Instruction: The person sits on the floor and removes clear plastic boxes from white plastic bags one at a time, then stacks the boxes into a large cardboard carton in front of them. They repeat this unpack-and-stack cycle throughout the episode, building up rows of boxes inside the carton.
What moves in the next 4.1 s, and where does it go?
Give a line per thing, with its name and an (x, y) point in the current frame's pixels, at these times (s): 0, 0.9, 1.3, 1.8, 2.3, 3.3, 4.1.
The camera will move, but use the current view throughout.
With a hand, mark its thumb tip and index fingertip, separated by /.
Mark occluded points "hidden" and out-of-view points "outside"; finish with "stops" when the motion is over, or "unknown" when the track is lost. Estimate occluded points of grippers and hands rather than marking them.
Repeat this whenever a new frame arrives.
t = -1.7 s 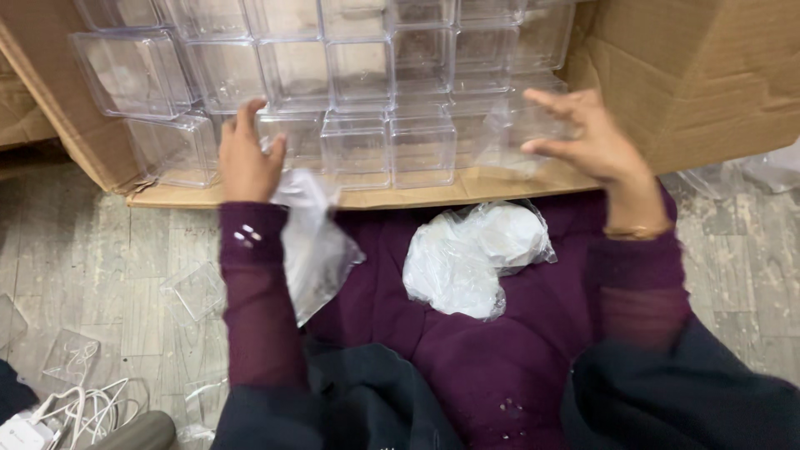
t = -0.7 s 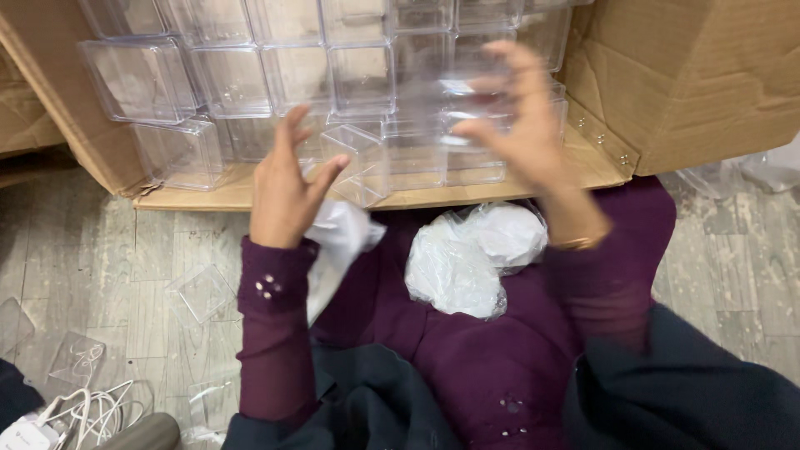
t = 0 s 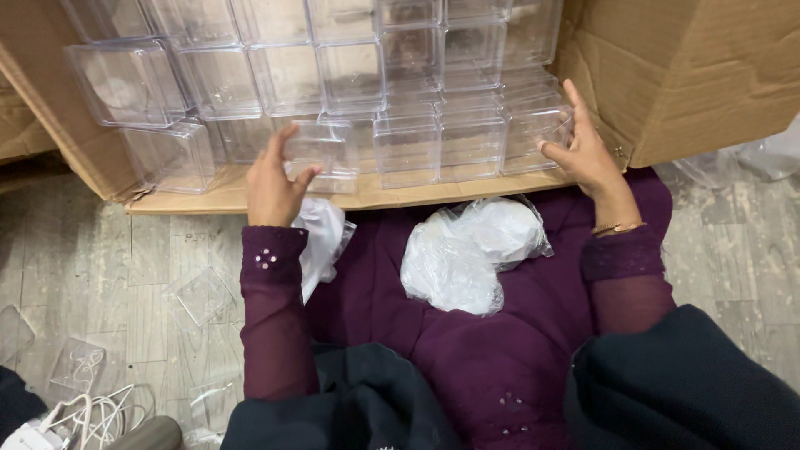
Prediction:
clear plastic box: (322, 156) (346, 141) stops
clear plastic box: (171, 156) (166, 145) (250, 149) (343, 175) stops
clear plastic box: (128, 85) (128, 85) (128, 85) (181, 146) (203, 141) (412, 170) (412, 170)
clear plastic box: hidden hidden hidden hidden hidden (168, 135) (499, 141)
bunch of white plastic bags: (320, 244) (253, 233) (304, 243) (279, 227) (241, 226) (234, 217) (240, 240)
left hand: (324, 172)/(294, 124) (208, 151)/(111, 127) (264, 176)/(245, 135) (250, 138)/(205, 115) (194, 122)/(159, 122) (202, 147)/(107, 126) (213, 153)/(121, 125)
right hand: (541, 147)/(573, 83) (569, 118)/(588, 87) (573, 113)/(593, 83) (574, 114)/(593, 84) (567, 95)/(596, 54) (439, 167)/(437, 111) (520, 159)/(513, 99)

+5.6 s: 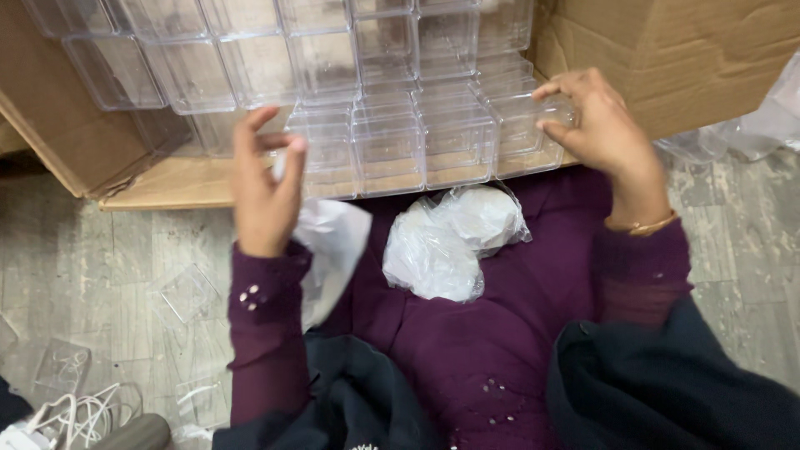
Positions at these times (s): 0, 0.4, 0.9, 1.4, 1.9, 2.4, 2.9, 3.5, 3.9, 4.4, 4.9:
bunch of white plastic bags: (328, 252) (438, 223) (449, 210) (456, 218) (440, 250) (412, 241) (396, 232) (462, 223) (428, 225) (426, 208) (426, 209)
translucent white plastic bag: hidden hidden hidden hidden (526, 210) (535, 226) (540, 214) (672, 192) hidden hidden hidden
left hand: (303, 144)/(273, 113) (410, 117)/(392, 84) (461, 152)/(449, 146) (470, 136)/(468, 158) (484, 136)/(480, 124) (498, 154)/(509, 139) (536, 124)/(536, 115) (488, 147)/(487, 121) (443, 163)/(437, 120) (423, 140)/(441, 144) (415, 140)/(435, 146)
right hand: (538, 125)/(538, 93) (439, 195)/(435, 161) (477, 168)/(479, 161) (507, 141)/(495, 138) (578, 108)/(571, 103) (587, 150)/(583, 142) (605, 169)/(561, 155) (732, 212)/(715, 213) (726, 90)/(696, 70) (622, 93)/(609, 91) (705, 67)/(683, 62)

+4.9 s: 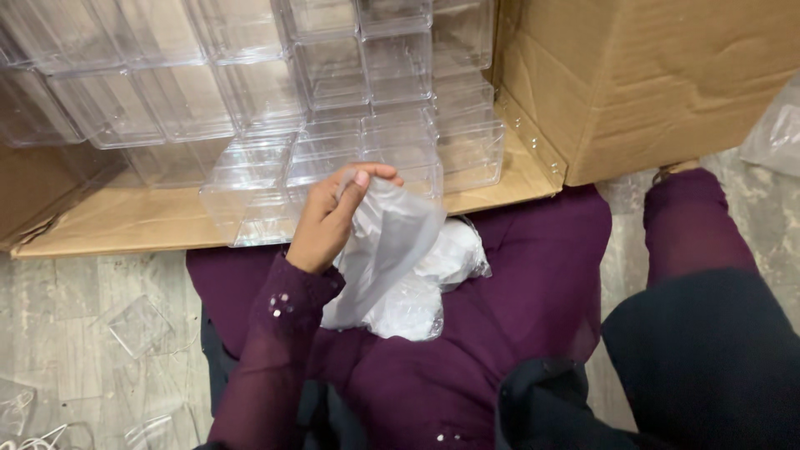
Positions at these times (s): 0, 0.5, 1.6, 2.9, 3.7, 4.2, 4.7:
bunch of white plastic bags: (381, 244) (398, 244) (381, 271) (347, 253) (345, 237) (375, 249) (359, 282)
translucent white plastic bag: hidden hidden (428, 257) (538, 229) hidden hidden hidden
left hand: (366, 173)/(392, 174) (386, 167)/(416, 167) (368, 188)/(363, 197) (339, 147)/(333, 131) (275, 135)/(315, 136) (352, 177)/(354, 167) (297, 189)/(312, 204)
right hand: (682, 77)/(660, 70) (545, 188)/(547, 172) (526, 199)/(508, 208) (611, 229)/(596, 216) (676, 169)/(703, 158) (384, 176)/(382, 170) (420, 194)/(414, 208)

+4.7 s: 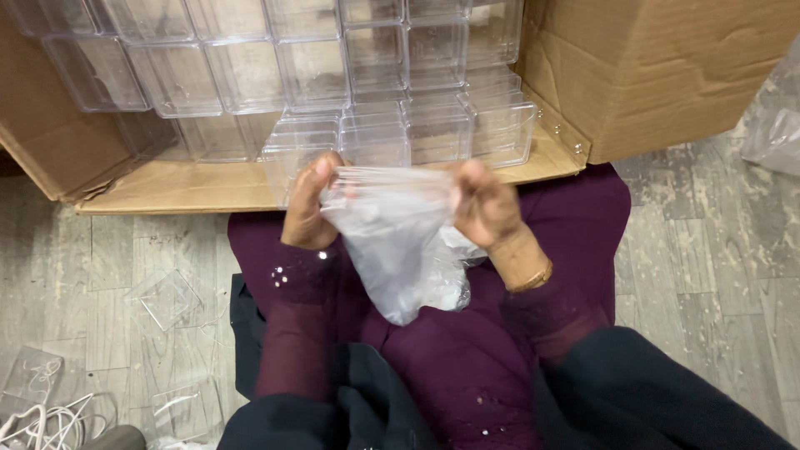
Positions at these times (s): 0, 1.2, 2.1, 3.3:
bunch of white plastic bags: (390, 256) (398, 262) (395, 220) (352, 257)
translucent white plastic bag: (394, 219) (452, 230) (742, 128) hidden
left hand: (338, 165)/(349, 180) (430, 137)/(424, 136) (407, 159)/(411, 153) (329, 167)/(324, 179)
right hand: (451, 173)/(445, 187) (471, 172)/(441, 178) (726, 163)/(726, 155) (451, 145)/(442, 156)

